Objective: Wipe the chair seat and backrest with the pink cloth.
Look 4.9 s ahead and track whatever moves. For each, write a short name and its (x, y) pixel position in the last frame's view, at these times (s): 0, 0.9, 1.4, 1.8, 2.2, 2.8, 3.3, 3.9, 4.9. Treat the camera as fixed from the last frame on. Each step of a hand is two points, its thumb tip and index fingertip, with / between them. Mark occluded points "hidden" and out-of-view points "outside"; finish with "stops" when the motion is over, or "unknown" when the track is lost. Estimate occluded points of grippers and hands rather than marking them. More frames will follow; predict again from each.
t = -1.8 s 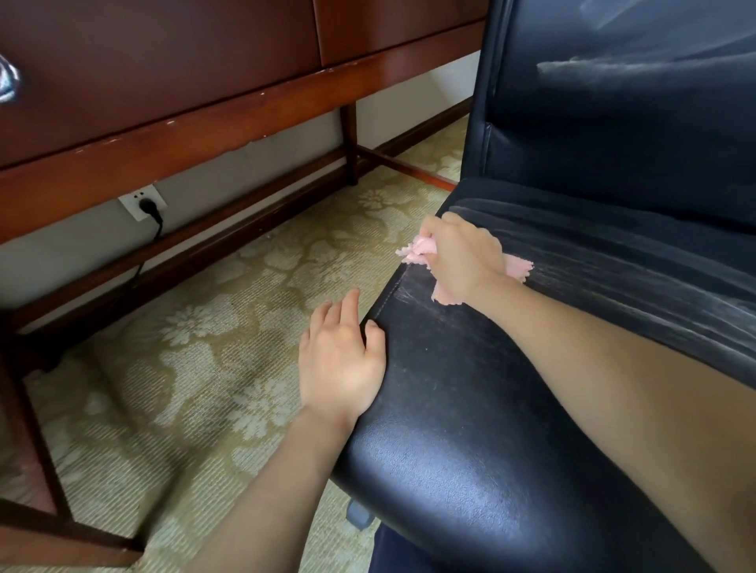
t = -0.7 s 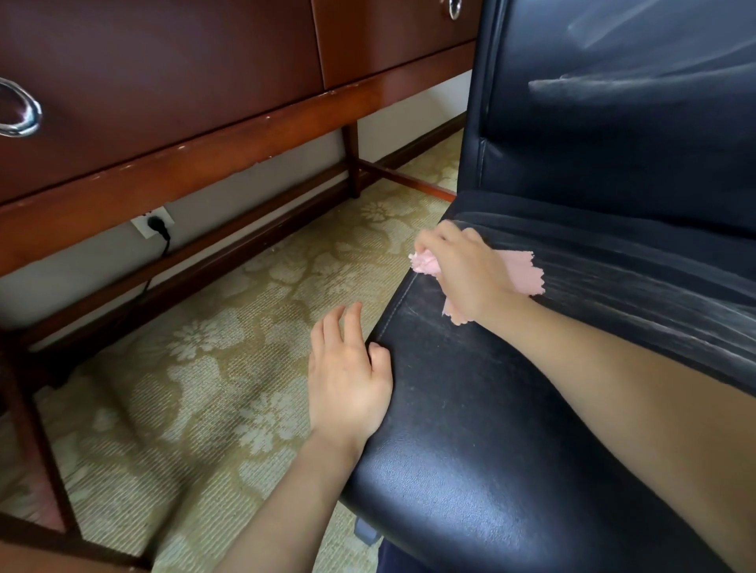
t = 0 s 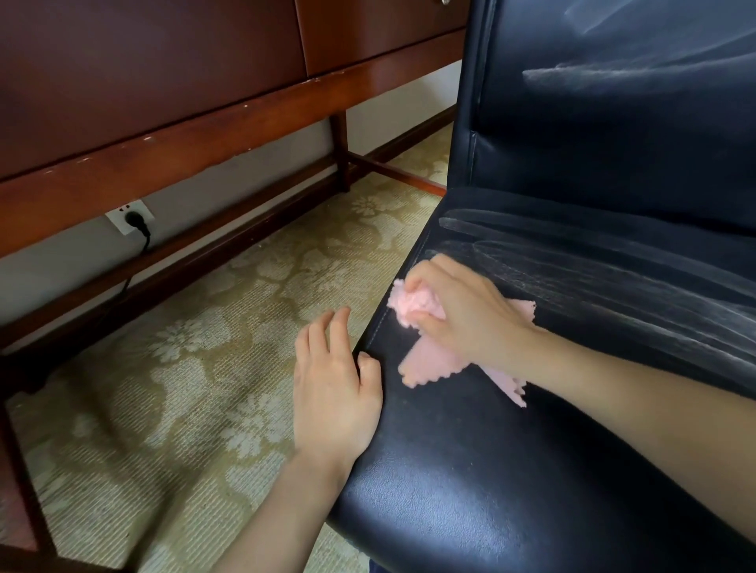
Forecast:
pink cloth: (449, 333) (449, 411) (460, 282) (461, 358) (485, 315) (490, 299) (490, 294) (469, 295) (509, 265)
left hand: (362, 352)/(346, 304) (355, 356)/(344, 306) (354, 349)/(345, 308) (356, 352)/(346, 311) (357, 354)/(350, 313) (358, 353)/(348, 313) (361, 353)/(350, 315) (361, 354)/(353, 317) (362, 356)/(360, 324)
right hand: (409, 312)/(405, 291) (399, 393)/(401, 394) (425, 254)/(414, 246) (410, 381)/(400, 347) (473, 314)/(458, 314) (463, 293)/(469, 294) (460, 282)/(478, 285) (418, 307)/(442, 296) (471, 249)/(490, 264)

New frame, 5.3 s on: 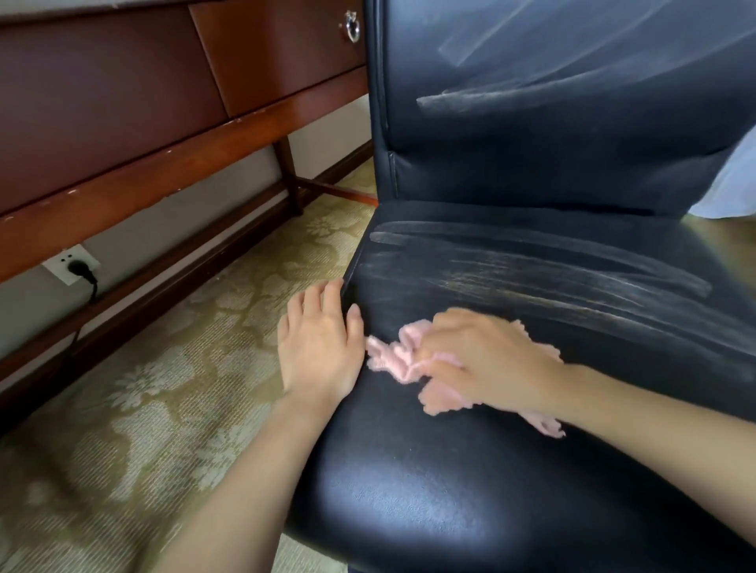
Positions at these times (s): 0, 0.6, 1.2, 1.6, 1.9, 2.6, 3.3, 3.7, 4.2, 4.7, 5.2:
pink cloth: (449, 371) (446, 262) (411, 245) (427, 310) (407, 253) (402, 251) (404, 260) (408, 233) (441, 300) (469, 275) (464, 233)
left hand: (355, 301)/(340, 283) (380, 271)/(356, 248) (375, 272)/(339, 243) (370, 271)/(332, 245) (370, 274)/(332, 246) (369, 271)/(332, 248) (371, 274)/(335, 248) (367, 270)/(332, 249) (365, 266)/(348, 255) (370, 270)/(360, 262) (369, 266)/(356, 261)
right hand: (425, 373)/(422, 375) (433, 251)/(428, 245) (392, 241)/(387, 233) (384, 294)/(395, 308) (372, 254)/(383, 229) (361, 246)/(370, 239) (370, 247)/(376, 248) (384, 217)/(385, 214) (402, 304)/(416, 301) (436, 262)/(444, 271) (444, 217)/(450, 219)

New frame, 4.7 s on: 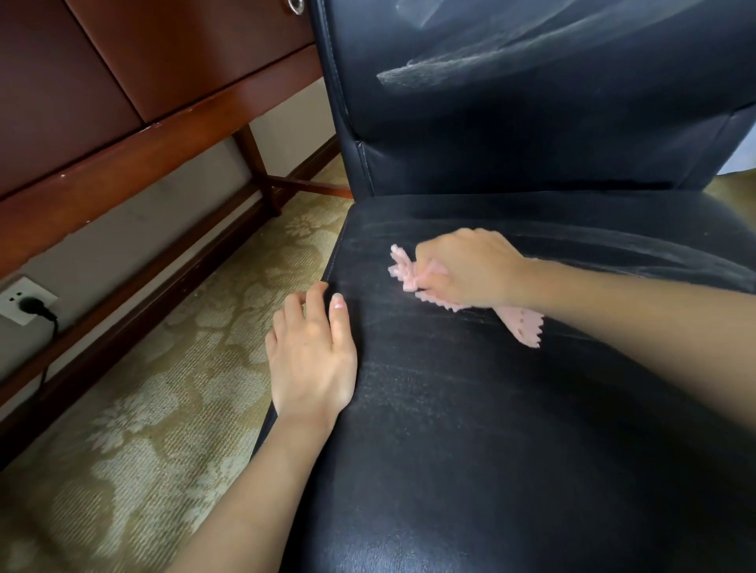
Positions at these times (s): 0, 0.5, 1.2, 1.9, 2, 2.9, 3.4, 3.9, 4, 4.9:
pink cloth: (458, 287) (448, 232) (518, 405) (492, 233) (494, 230) (460, 344) (443, 274) (514, 284) (513, 284) (488, 320)
left hand: (336, 299)/(328, 283) (334, 294)/(323, 283) (329, 294)/(322, 288) (332, 294)/(324, 290) (334, 292)/(324, 289) (326, 302)/(327, 298) stops
right hand: (417, 275)/(428, 284) (424, 215)/(430, 216) (461, 408)/(453, 403) (468, 214)/(476, 202) (465, 214)/(479, 199) (409, 337)/(414, 323) (412, 213)/(421, 248) (524, 267)/(531, 230) (522, 277)/(559, 226) (474, 362)/(484, 348)

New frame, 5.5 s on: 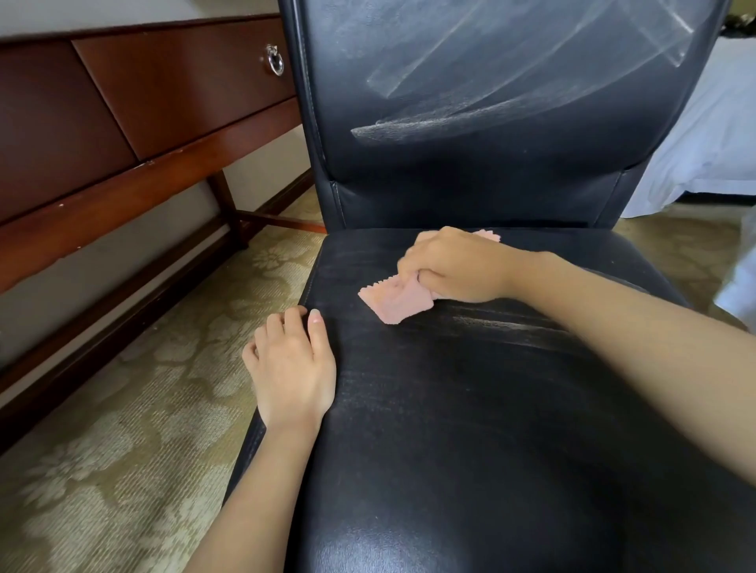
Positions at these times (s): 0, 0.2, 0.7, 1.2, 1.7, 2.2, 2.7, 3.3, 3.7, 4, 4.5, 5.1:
pink cloth: (413, 286) (401, 291) (391, 305) (415, 315) (410, 268) (482, 416) (463, 323) (466, 310) (501, 354) (453, 279) (468, 285) (507, 380)
left hand: (310, 314)/(309, 319) (311, 315)/(310, 320) (311, 315)/(309, 318) (315, 320)/(311, 321) (312, 319)/(305, 322) (320, 315)/(312, 324) (331, 316)/(319, 333) (445, 338)/(415, 296) (454, 338)/(421, 297) (457, 341)/(425, 299) (442, 337)/(420, 303) (429, 332)/(421, 294)
right hand: (425, 268)/(417, 290) (386, 272)/(392, 296) (380, 301)/(386, 314) (406, 314)/(403, 291) (403, 267)/(406, 266) (490, 416)/(495, 421) (468, 320)/(466, 315) (465, 308)/(467, 298) (517, 355)/(512, 355) (461, 272)/(454, 263) (460, 278)/(471, 283) (525, 386)/(525, 386)

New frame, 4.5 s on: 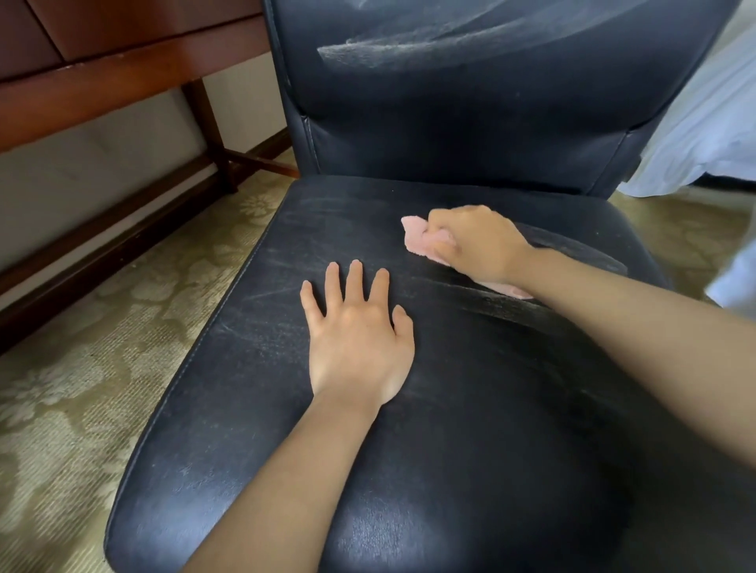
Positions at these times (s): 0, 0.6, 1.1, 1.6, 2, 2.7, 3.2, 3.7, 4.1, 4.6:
pink cloth: (437, 245) (455, 348) (469, 223) (492, 283) (508, 386) (440, 243) (476, 376) (403, 301) (343, 239) (438, 309)
left hand: (394, 296)/(379, 258) (382, 290)/(381, 249) (384, 291)/(382, 248) (372, 285)/(375, 252) (374, 284)/(376, 247) (370, 283)/(365, 247) (349, 283)/(332, 240) (352, 271)/(324, 228) (349, 277)/(319, 235) (344, 276)/(325, 239)
right hand: (429, 236)/(441, 243) (472, 356)/(473, 356) (486, 220)/(472, 213) (504, 280)/(475, 269) (525, 389)/(512, 390) (466, 238)/(441, 250) (495, 380)/(491, 388) (415, 295)/(415, 305) (349, 241)/(342, 246) (455, 308)/(456, 320)

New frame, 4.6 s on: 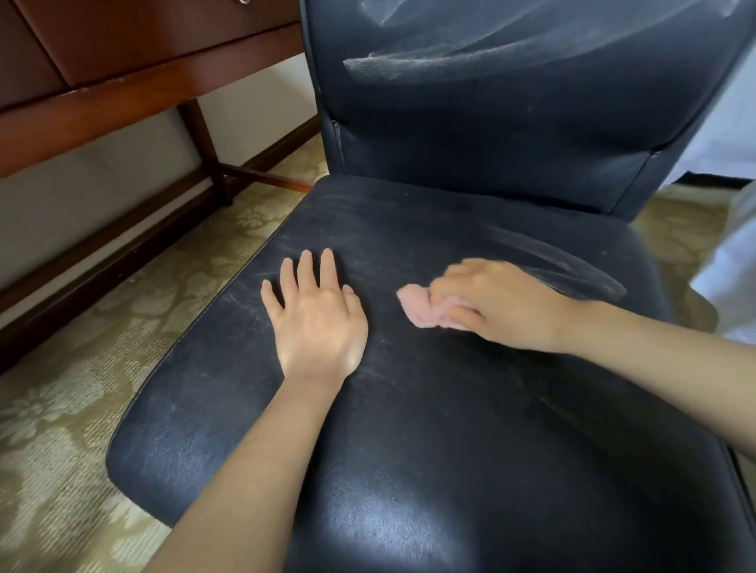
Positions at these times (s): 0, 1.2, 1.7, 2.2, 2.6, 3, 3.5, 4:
pink cloth: (431, 308) (491, 273) (574, 466) (521, 305) (507, 239) (556, 372) (561, 359) (533, 243)
left hand: (340, 280)/(321, 245) (356, 285)/(343, 265) (485, 304)/(477, 252) (480, 310)/(453, 263) (490, 312)/(465, 268) (479, 310)/(458, 270) (469, 311)/(459, 268) (465, 310)/(464, 268)
right hand: (447, 307)/(448, 318) (494, 268)/(493, 273) (594, 483)/(583, 486) (539, 302)/(524, 293) (523, 241)/(511, 228) (566, 379)/(557, 372) (581, 355)/(564, 346) (550, 246)/(545, 252)

